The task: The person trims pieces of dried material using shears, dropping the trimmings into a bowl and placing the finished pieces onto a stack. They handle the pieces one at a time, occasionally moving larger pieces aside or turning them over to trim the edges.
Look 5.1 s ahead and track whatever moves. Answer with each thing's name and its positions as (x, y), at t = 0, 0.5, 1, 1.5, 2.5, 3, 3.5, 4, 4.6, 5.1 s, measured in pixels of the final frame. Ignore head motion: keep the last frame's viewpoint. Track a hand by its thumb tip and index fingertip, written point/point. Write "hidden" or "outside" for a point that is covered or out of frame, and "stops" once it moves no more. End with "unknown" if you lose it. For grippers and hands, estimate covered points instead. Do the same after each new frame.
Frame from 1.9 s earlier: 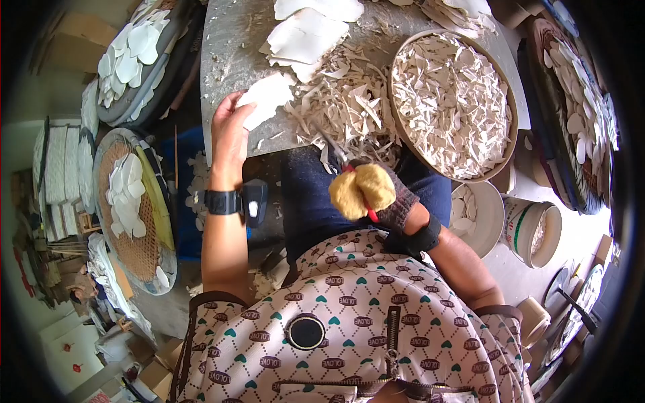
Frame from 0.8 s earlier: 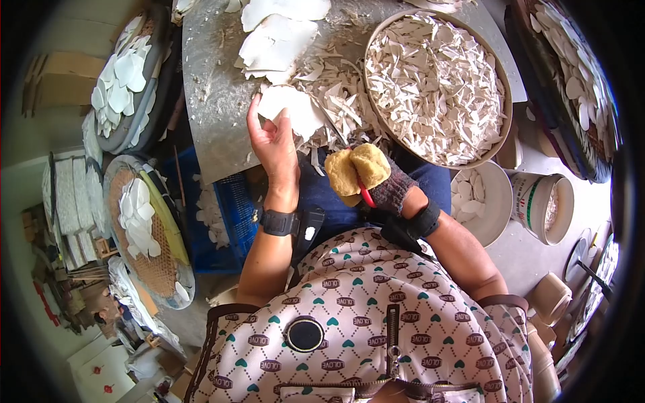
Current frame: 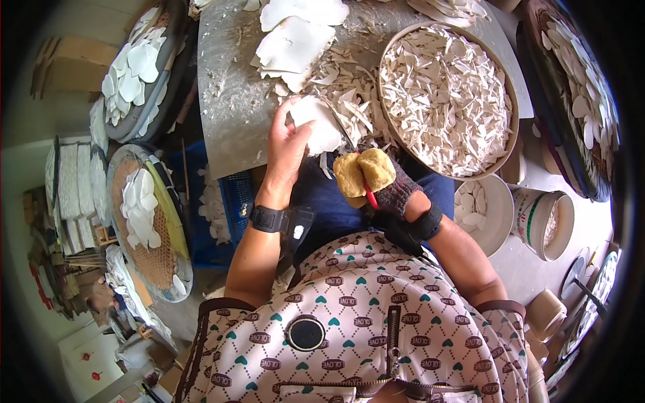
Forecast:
shears with yellow padded handles: (357, 157) (358, 159) (358, 158) (360, 158) (358, 162) (366, 161) (400, 184) (384, 177) (373, 184) (369, 173)
oval white dried slice: (316, 124) (317, 133) (300, 116) (304, 119) (312, 118) (329, 140) (331, 136) hidden hidden hidden
left hand: (313, 124)/(302, 99) (317, 133)/(309, 104) (295, 120)/(278, 106) (298, 119)/(273, 99) (311, 120)/(297, 94) (325, 137)/(321, 108) (330, 133)/(337, 112) (578, 91)/(577, 73) (265, 99)/(271, 88) (272, 60)/(272, 59)
right hand: (348, 186)/(342, 170) (349, 192)/(343, 174) (350, 174)/(344, 172) (352, 179)/(343, 174) (346, 190)/(341, 177) (357, 184)/(349, 172) (392, 181)/(386, 207) (380, 169)/(373, 174) (363, 198)/(361, 187) (365, 199)/(360, 183)

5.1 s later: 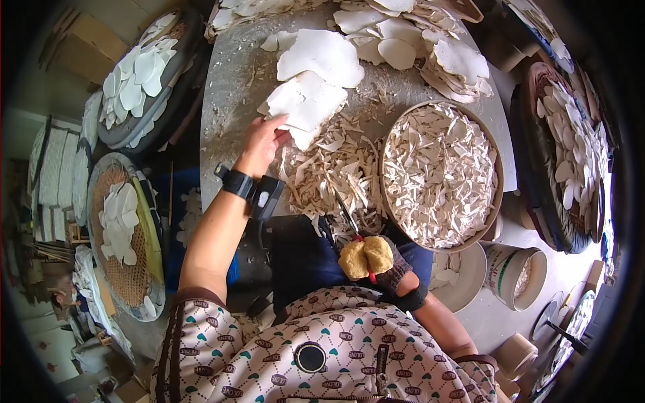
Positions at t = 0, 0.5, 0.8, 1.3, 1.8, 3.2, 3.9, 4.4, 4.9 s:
shears with yellow padded handles: (360, 242) (355, 240) (353, 242) (347, 246) (348, 243) (335, 235) (337, 230) (342, 225) (343, 236)
large white dried slice: (302, 134) (260, 97) (273, 131) (281, 133) (273, 157) (285, 164) (286, 174) (295, 196) (290, 195)
squarish white dried slice: (304, 101) (270, 98) (283, 121) stops
left hand: (284, 116)/(283, 114) (242, 125)/(238, 109) (245, 165)/(250, 150) (261, 137)/(245, 112) (250, 176)/(244, 152) (259, 174)/(273, 172) (269, 179)/(282, 174) (277, 204)/(274, 179) (278, 201)/(252, 179)
right hand: (354, 265)/(350, 250) (350, 261)/(347, 253) (348, 266)/(347, 253) (341, 269)/(342, 253) (341, 266)/(339, 250) (342, 240)/(325, 231) (332, 240)/(322, 240) (333, 243)/(326, 234) (336, 251)/(327, 246)

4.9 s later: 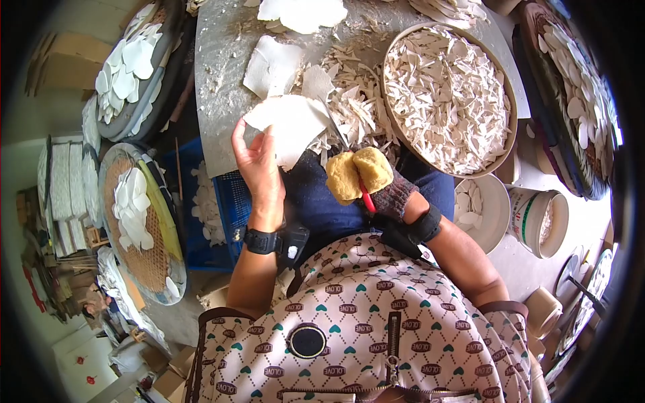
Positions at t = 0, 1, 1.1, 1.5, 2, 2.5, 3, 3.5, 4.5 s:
large white dried slice: (288, 124) (288, 117) (289, 115) (292, 117) (292, 123) (291, 128) (295, 132) (296, 132) (306, 136)
left hand: (276, 132)/(248, 116) (299, 123)/(296, 113) (299, 120)/(297, 110) (307, 123)/(303, 112) (305, 129)/(304, 117) (304, 137)/(301, 121) (304, 140)/(305, 129) (304, 142)/(307, 134) (313, 151)/(316, 138)
right hand: (346, 175)/(335, 172) (336, 191)/(332, 173) (337, 187)/(334, 175) (337, 195)/(336, 173) (334, 193)/(331, 169) (332, 188)/(329, 172) (333, 190)/(327, 173) (332, 179)/(323, 171) (337, 174)/(335, 166)

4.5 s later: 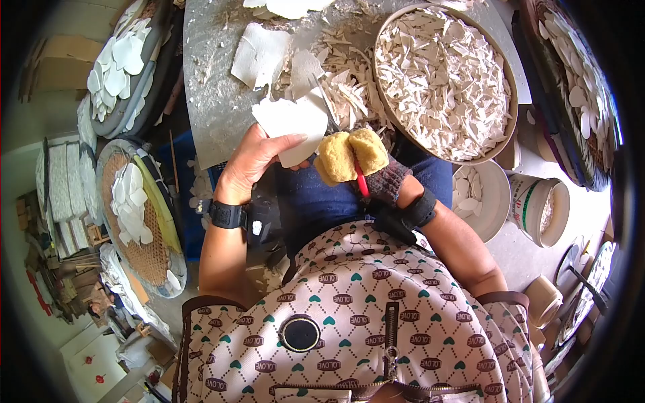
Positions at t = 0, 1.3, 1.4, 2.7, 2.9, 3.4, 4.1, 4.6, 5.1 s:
shears with yellow padded handles: (346, 141) (354, 157) (361, 155) (327, 181) (327, 195) (339, 187) (348, 161) (345, 160) (336, 157)
large white dried slice: (292, 124) (294, 86) (305, 82) (109, 213) hidden hidden hidden hidden hidden
small white dried piece: (305, 72) (305, 72) (305, 72) (305, 72) (305, 72) (252, 81) (273, 100) (292, 122) (273, 92)
left hand: (301, 139)/(304, 125) (284, 104)/(294, 99) (295, 101)/(305, 95) (125, 189)/(119, 181) (264, 119)/(264, 92) (221, 111)/(230, 107) (238, 125)/(244, 117) (276, 120)/(279, 108) (257, 102)/(250, 91)
right hand: (329, 162)/(327, 153) (362, 170)/(341, 154) (365, 174)/(346, 161) (332, 209)/(322, 185) (332, 219)/(320, 193) (345, 213)/(333, 188) (358, 168)/(341, 167) (364, 168)/(345, 163) (349, 158)/(330, 156)

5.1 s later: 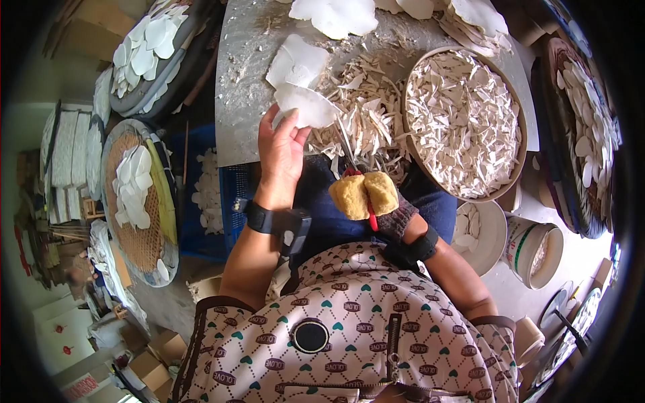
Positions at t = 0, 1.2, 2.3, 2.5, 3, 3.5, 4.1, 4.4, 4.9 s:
shears with yellow padded handles: (357, 178) (349, 147) (341, 165) (342, 158) (341, 173) (338, 227) (346, 248) (349, 240) (343, 248)
small white dried piece: (305, 106) (317, 111) (287, 109) (306, 121) (300, 136) hidden hidden hidden hidden
narrow white dried strip: hidden hidden (338, 108) (338, 108) (338, 108) (338, 108) (247, 182) (215, 293) hidden
left hand: (294, 113)/(287, 101) (314, 109)/(305, 88) (281, 104)/(266, 94) (303, 120)/(292, 99) (294, 137)/(291, 116) (304, 114)/(323, 93) (246, 188)/(253, 181) (215, 296)/(218, 292) (216, 271)/(215, 266)
right hand: (370, 181)/(351, 177) (334, 183)/(330, 163) (332, 182)/(324, 177) (330, 180)/(323, 169) (332, 191)/(327, 183) (341, 245)/(331, 224) (348, 266)/(337, 243) (362, 262)/(347, 243) (352, 266)/(339, 250)

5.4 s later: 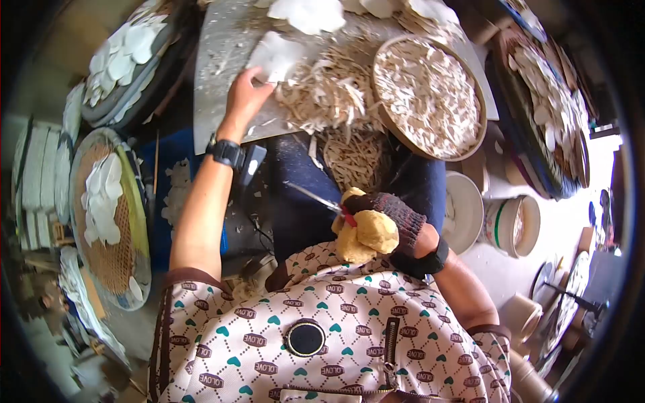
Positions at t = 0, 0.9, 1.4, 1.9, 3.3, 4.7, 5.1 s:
shears with yellow padded handles: (351, 220) (360, 230) (358, 216) (381, 205) (401, 231) (404, 235) (406, 239)
squarish white dried slice: (275, 56) (256, 48) (265, 59) stops
left hand: (272, 84)/(258, 69) (240, 50)/(242, 39) (251, 95)/(243, 97) (314, 67)/(314, 66) unknown
right hand: (352, 224)/(346, 218) (366, 239)/(357, 227) (364, 224)/(354, 217) (389, 219)/(376, 208) (405, 236)/(400, 225) (408, 250)/(405, 229) (409, 258)/(408, 231)

